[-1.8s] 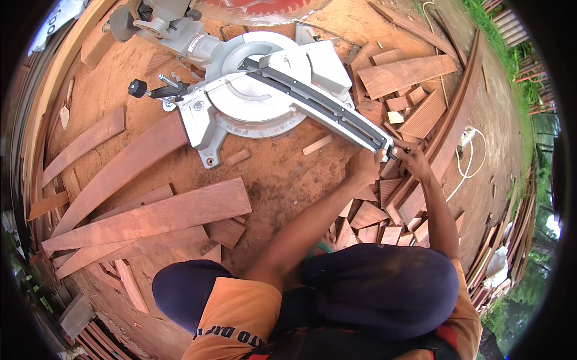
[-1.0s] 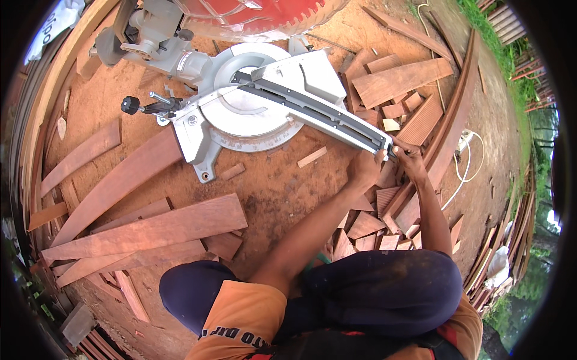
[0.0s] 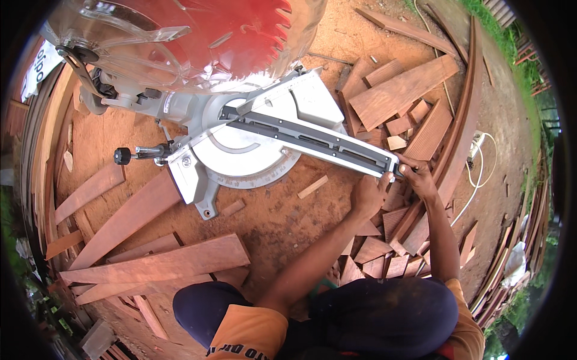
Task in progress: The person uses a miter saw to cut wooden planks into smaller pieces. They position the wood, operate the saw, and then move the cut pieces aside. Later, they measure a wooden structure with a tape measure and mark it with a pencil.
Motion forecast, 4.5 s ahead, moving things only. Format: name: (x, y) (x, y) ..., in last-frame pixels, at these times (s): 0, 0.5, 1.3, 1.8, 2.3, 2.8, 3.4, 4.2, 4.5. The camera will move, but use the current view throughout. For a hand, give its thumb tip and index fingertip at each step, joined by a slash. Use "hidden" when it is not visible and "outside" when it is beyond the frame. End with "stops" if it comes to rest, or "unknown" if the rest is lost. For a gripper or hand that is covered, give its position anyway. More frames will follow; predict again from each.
long reddish wooden plank: (158, 265) (158, 265) (151, 267) (137, 230) (141, 221) (147, 200) (144, 205) (166, 172) (134, 210)
miter saw with red blade and blue handle: (243, 108) (244, 107) (212, 96) stops
left hand: (390, 173)/(383, 182) (391, 172)/(386, 185) (168, 270)/(145, 243) (150, 263)/(122, 233) (145, 232)/(119, 208) (141, 228)/(115, 203) (140, 227)/(116, 205) (139, 219)/(115, 200) (144, 215)/(113, 194)
right hand: (399, 166)/(394, 155) (399, 167)/(394, 156) (272, 248)/(274, 238) (283, 150)/(287, 159) (283, 173)/(292, 139) (268, 145)/(268, 122) (273, 145)/(270, 123) (374, 227)/(379, 214) (396, 234)/(399, 222)

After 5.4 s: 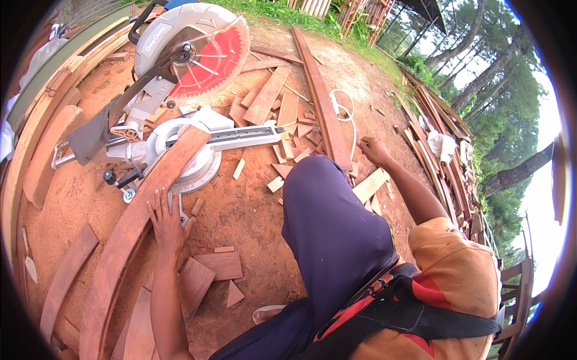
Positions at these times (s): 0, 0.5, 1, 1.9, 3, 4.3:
long reddish wooden plank: (133, 223) (126, 226) (130, 228) (116, 263) (119, 258) (123, 248)
long dark brown timber board: (323, 99) (318, 99) (305, 78) stops
left hand: (190, 219)/(173, 194) (171, 239)/(151, 215) (173, 216)/(137, 203) (100, 201)/(101, 205) (129, 195)/(124, 196) (122, 187)/(116, 196)
right hand: (356, 143)/(358, 148) (327, 105)/(323, 111) (244, 104)/(243, 111) (215, 144)/(209, 143) (139, 187)/(142, 175) (132, 184)/(125, 168)

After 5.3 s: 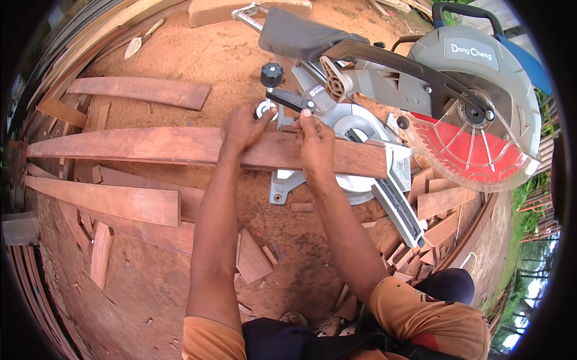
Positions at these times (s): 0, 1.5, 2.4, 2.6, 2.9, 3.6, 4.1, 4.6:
long reddish wooden plank: (209, 146) (201, 145) (202, 144) (206, 140) (185, 140) (204, 138) (208, 138) (206, 144)
hold-down clamp with black knob: (278, 94) (278, 127) (270, 124) (277, 127) (276, 125) (269, 133) (270, 154) (280, 125)
left hand: (275, 111)/(261, 106) (282, 138)/(267, 131) (275, 151)/(272, 133) (280, 149)/(276, 131) (284, 155)/(274, 122) (279, 155)/(263, 114) (276, 159)/(260, 115) (280, 169)/(277, 120)
right hand: (306, 109)/(293, 125) (276, 113)/(264, 103) (261, 104)/(268, 87) (254, 112)/(272, 91) (278, 118)/(272, 88) (278, 110)/(275, 73) (280, 109)/(257, 100) (317, 175)/(325, 123)

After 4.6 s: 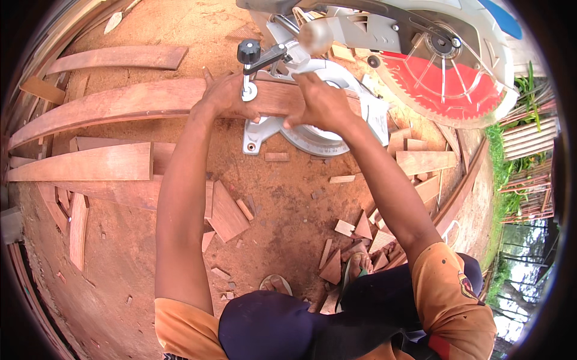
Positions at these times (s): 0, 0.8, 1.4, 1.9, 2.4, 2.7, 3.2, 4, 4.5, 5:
long reddish wooden plank: (180, 97) (205, 94) (194, 94) (171, 100) (152, 96) (131, 100) (139, 98) (188, 98) (193, 100) (163, 99)
hold-down clamp with black knob: (253, 66) (253, 66) (253, 66) (246, 73) (248, 79) (252, 73) (251, 78) (254, 70) (254, 70) (247, 72)
left hand: (254, 122)/(252, 75) (244, 124)/(245, 76) (238, 122)/(238, 78) (247, 124)/(247, 78) (259, 119)/(248, 81) (261, 122)/(257, 76) (259, 119)/(252, 83) (250, 117)/(245, 79) (252, 124)/(246, 86) (251, 120)/(243, 83)
right hand: (291, 123)/(298, 73) (286, 133)/(297, 111) (298, 162)/(300, 158) (249, 59)/(234, 43) (237, 60)/(263, 47) (250, 68)/(264, 48) (258, 58)/(258, 38) (284, 130)/(301, 86) (284, 132)/(300, 88) (252, 67)/(235, 55)

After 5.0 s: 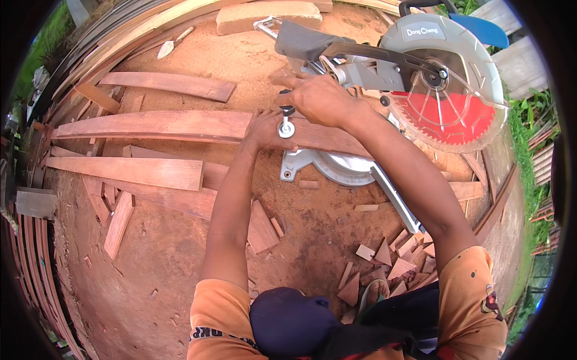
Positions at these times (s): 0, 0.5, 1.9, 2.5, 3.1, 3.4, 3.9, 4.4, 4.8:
hold-down clamp with black knob: (287, 111) (297, 129) (288, 119) (290, 118) (292, 119) (291, 115) (292, 119) (294, 116) (297, 121)
left hand: (291, 150)/(285, 118) (291, 154)/(287, 120) (293, 154)/(289, 124) (296, 149)/(290, 121) (297, 152)/(295, 116) (296, 149)/(289, 119) (297, 151)/(295, 114) (298, 150)/(295, 114) (303, 152)/(301, 114)
right hand: (291, 107)/(277, 96) (281, 116)/(283, 105) (292, 110)/(306, 98) (287, 114)/(307, 96) (286, 112)/(298, 90) (284, 106)/(291, 84) (298, 116)/(306, 94) (286, 116)/(285, 86) (296, 111)/(309, 96)

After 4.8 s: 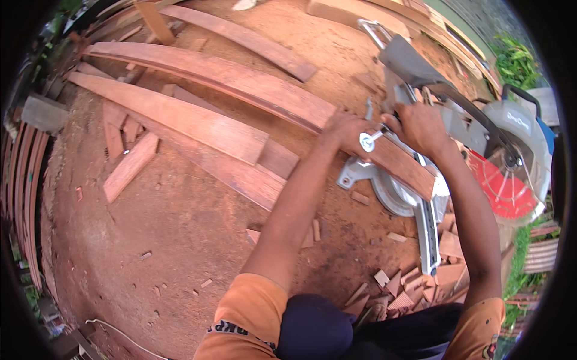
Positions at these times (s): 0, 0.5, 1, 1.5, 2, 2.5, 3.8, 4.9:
long reddish wooden plank: (279, 94) (265, 95) (305, 109) (306, 110) (305, 108) (304, 109) (358, 132) (358, 132)
miter saw with red blade and blue handle: (446, 157) (446, 157) (446, 157) (446, 157) (446, 157) (446, 157) (465, 189) (431, 190)
left hand: (363, 163)/(372, 126) (362, 163)/(373, 126) (356, 156)/(358, 124) (355, 157)/(360, 125) (357, 158)/(361, 126) (359, 159)/(365, 125) (366, 173)/(366, 164) (361, 174)/(355, 176)
right hand: (385, 125)/(399, 116) (395, 129)/(397, 108) (387, 122)/(384, 105) (385, 122)/(389, 108) (387, 120)/(386, 98) (379, 120)/(391, 114) (532, 195)/(537, 164) (482, 246)/(489, 229)

